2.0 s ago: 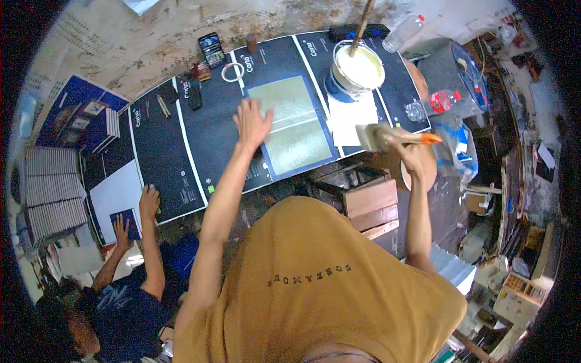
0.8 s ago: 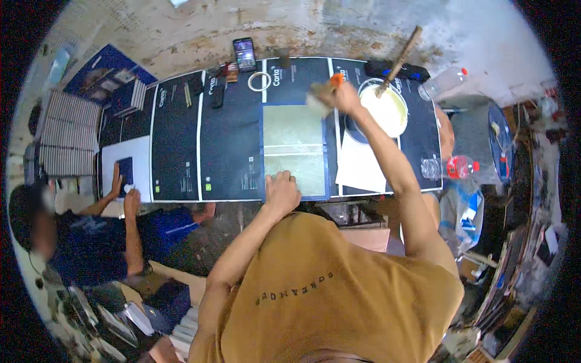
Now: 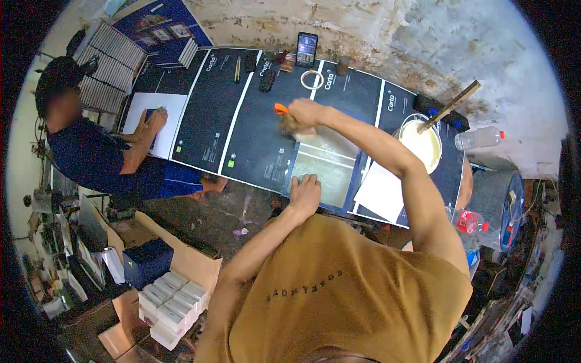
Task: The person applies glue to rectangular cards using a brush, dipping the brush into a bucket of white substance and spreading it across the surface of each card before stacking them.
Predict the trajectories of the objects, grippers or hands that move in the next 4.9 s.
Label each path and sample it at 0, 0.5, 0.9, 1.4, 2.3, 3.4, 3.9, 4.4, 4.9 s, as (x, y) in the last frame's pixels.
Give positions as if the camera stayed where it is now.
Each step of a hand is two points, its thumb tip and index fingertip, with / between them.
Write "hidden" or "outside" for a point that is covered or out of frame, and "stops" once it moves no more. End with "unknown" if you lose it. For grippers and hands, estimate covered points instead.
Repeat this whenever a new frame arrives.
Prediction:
wide brush with orange-tipped handle: (292, 122) (354, 149) (308, 137) (369, 160) (282, 211) (346, 218) (407, 168) (332, 116) (300, 132)
left hand: (315, 199)/(315, 185) (307, 197)/(298, 172) (308, 196)/(298, 169) (318, 147)/(312, 131) (339, 118)/(321, 112) (338, 120)/(324, 115) (314, 201)/(312, 176) (313, 201)/(305, 184) (309, 203)/(306, 186)
right hand: (292, 126)/(295, 120) (351, 159)/(354, 150) (304, 147)/(309, 137) (359, 170)/(368, 162) (287, 208)/(283, 204) (345, 222)/(344, 216) (401, 160)/(405, 158) (325, 122)/(331, 119) (297, 144)/(301, 133)

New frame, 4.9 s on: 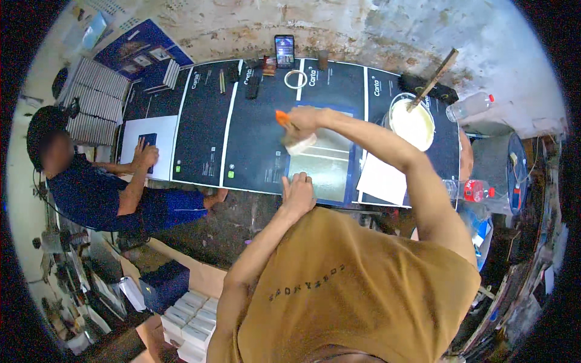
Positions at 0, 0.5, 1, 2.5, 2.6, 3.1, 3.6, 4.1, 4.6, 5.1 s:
wide brush with orange-tipped handle: (292, 131) (370, 169) (392, 239) (425, 120) (423, 125) (418, 121) (376, 102) (387, 165) (363, 190) (346, 185)
left hand: (313, 199)/(307, 183) (313, 199)/(307, 181) (312, 196)/(307, 179) (200, 169)/(194, 168) (204, 181)/(199, 180) (238, 234)/(235, 233) (301, 186)/(296, 160) (305, 198)/(302, 161) stops
right hand: (291, 144)/(294, 132) (368, 177)/(367, 168) (395, 233)/(396, 235) (429, 114)/(436, 117) (425, 119)/(430, 123) (417, 108)/(422, 113) (366, 107)/(371, 87) (383, 156)/(382, 159) (356, 179)/(359, 184) (340, 182)/(348, 185)

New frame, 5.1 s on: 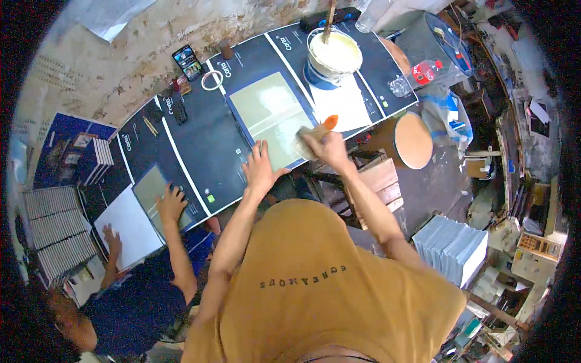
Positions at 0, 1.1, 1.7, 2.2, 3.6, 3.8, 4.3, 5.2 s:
wide brush with orange-tipped handle: (315, 135) (273, 51) (230, 87) (271, 49) (339, 137) (390, 134) (252, 109) (256, 173)
left hand: (287, 170)/(263, 141) (286, 175)/(262, 147) (288, 176)/(263, 146) (288, 173)/(264, 145) (285, 172)/(261, 148) (269, 149)/(252, 135) (264, 63)/(253, 88) (265, 82)/(245, 82)
right hand: (308, 135)/(316, 135) (267, 57)/(273, 54) (228, 96)/(233, 87) (260, 55)/(263, 51) (330, 133)/(337, 144) (381, 124)/(383, 131) (251, 120)/(242, 114) (263, 167)/(251, 163)

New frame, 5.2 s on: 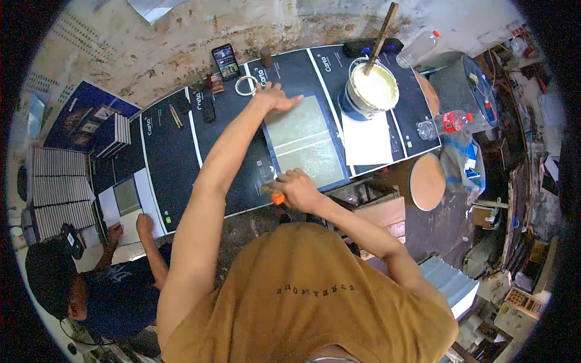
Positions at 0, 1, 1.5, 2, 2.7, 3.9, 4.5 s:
wide brush with orange-tipped handle: (275, 191) (293, 210) (308, 200) (289, 192) (324, 195) (352, 181) (354, 187)
left hand: (301, 102)/(280, 95) (288, 128)/(285, 103) (288, 129)/(286, 102) (288, 128)/(286, 99) (288, 128)/(286, 99) (288, 124)/(288, 106) (287, 128)/(285, 105)
right hand: (283, 186)/(272, 180) (298, 208)/(284, 201) (310, 207)/(302, 195) (294, 197)/(285, 190) (327, 198)/(315, 190) (350, 183)/(344, 179) (358, 188)/(349, 184)

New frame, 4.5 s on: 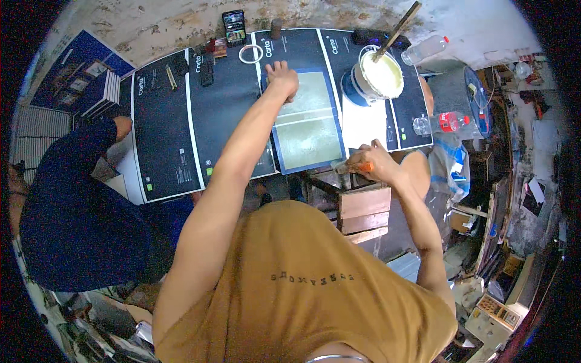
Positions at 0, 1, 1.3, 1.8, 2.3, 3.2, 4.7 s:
wide brush with orange-tipped handle: (352, 166) (373, 145) (387, 115) (315, 45) (274, 96) (325, 101) (327, 74)
left hand: (288, 101)/(288, 77) (298, 160)/(286, 135) (297, 161)/(285, 137) (292, 156)/(285, 139) (290, 157)/(284, 140) (288, 158)/(282, 140) (296, 165)/(281, 144)
right hand: (356, 168)/(348, 162) (363, 139)/(368, 143) (376, 111)/(378, 112) (305, 58)/(302, 55) (270, 96)/(274, 90) (327, 112)/(332, 105) (320, 79)/(322, 77)

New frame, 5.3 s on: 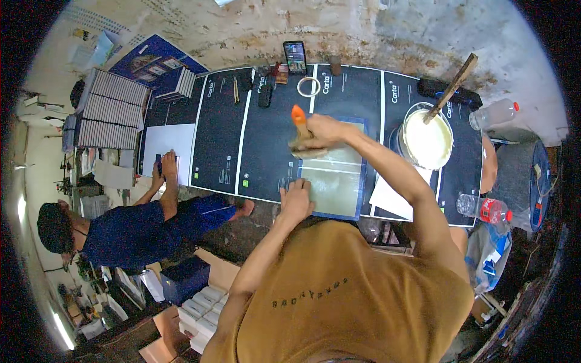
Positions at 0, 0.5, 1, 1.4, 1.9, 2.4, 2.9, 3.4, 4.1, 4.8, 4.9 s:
wide brush with orange-tipped handle: (304, 134) (369, 149) (409, 222) (394, 251) (370, 233) (428, 271) (416, 189) (356, 147) (358, 149) (397, 185) (401, 179)
grey-green cover board with blue border: (331, 167) (331, 167) (331, 167) (331, 167) (331, 167) (334, 167) (344, 160) (348, 144) (326, 146) (240, 162) (237, 163)
left hand: (312, 204)/(307, 183) (312, 205)/(307, 184) (305, 128)/(282, 110) (312, 168)/(309, 144) (307, 207)/(312, 180) (313, 160)/(302, 143) (319, 146)/(313, 140) (320, 142)/(318, 143) (292, 143)/(291, 143) (219, 154)/(211, 150) (227, 153)/(214, 148)
right hand: (305, 133)/(314, 127) (355, 148)/(361, 150) (410, 215)/(416, 213) (399, 245)/(402, 247) (365, 223)/(368, 225) (427, 270)/(429, 274) (412, 179)/(418, 172) (347, 143)/(356, 134) (331, 139)/(341, 128) (400, 178)/(405, 172) (404, 175)/(406, 168)

